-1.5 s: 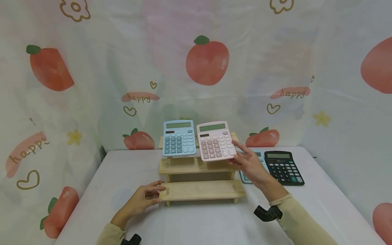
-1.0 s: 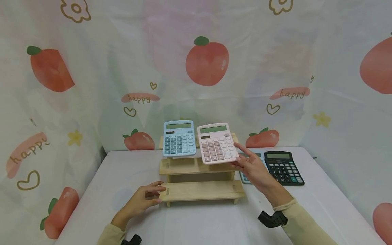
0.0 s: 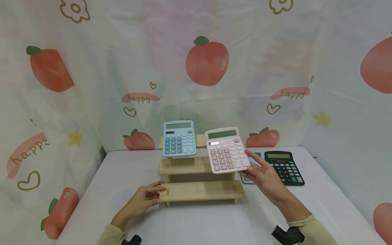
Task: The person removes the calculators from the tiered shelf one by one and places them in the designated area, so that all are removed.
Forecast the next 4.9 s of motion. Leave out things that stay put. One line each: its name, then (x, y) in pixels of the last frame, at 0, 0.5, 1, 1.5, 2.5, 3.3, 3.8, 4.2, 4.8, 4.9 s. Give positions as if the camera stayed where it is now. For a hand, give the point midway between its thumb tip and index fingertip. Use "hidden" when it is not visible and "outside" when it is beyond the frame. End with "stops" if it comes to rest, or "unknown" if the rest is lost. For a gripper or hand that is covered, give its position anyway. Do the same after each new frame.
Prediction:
pink calculator: (227, 150) (233, 155) (237, 160) (240, 163) (250, 169) (265, 176) (271, 180) (274, 183) (276, 190) (275, 191)
right hand: (252, 157) (259, 162) (263, 167) (265, 171) (277, 177) (291, 184) (297, 188) (299, 193) (301, 197) (302, 198)

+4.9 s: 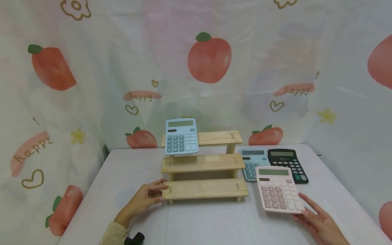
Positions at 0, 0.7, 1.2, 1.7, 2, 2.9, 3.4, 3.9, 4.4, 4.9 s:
pink calculator: (279, 189) (273, 194) (270, 197) (270, 198) (271, 199) stops
right hand: (306, 197) (300, 203) (298, 204) (298, 206) (299, 206) (300, 209) (300, 211) (302, 211) (308, 204) (298, 193)

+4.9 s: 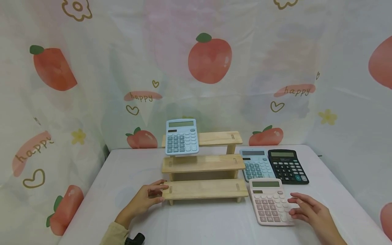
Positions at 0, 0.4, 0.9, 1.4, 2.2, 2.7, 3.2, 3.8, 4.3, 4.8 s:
right hand: (298, 194) (280, 185) (259, 178) (246, 174) (233, 163) (227, 156) (215, 150) (206, 145) stops

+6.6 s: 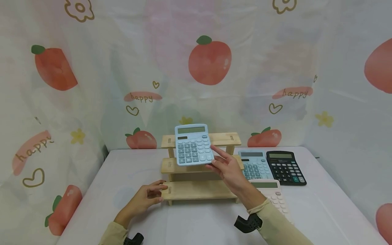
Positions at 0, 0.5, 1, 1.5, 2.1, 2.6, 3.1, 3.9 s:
light blue calculator: (194, 145) (201, 148) (210, 151) (218, 157) (231, 166) (242, 173) (257, 181) (282, 191)
right hand: (218, 152) (225, 156) (235, 160) (243, 166) (257, 174) (268, 182) (284, 191) (309, 202)

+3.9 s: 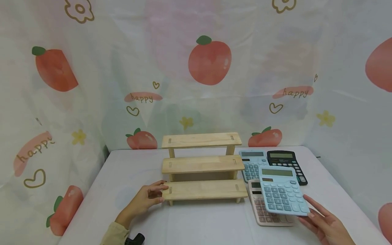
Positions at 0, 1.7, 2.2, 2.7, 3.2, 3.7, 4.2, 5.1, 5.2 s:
light blue calculator: (283, 191) hidden hidden hidden (308, 200) stops

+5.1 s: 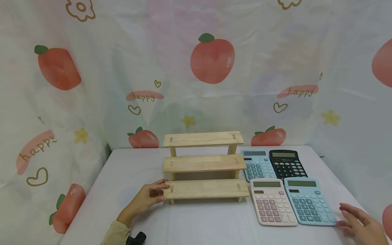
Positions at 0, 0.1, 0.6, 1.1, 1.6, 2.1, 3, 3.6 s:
right hand: (348, 209) (348, 207) (338, 199) (325, 194) (311, 192) (297, 192) (281, 190) (274, 186)

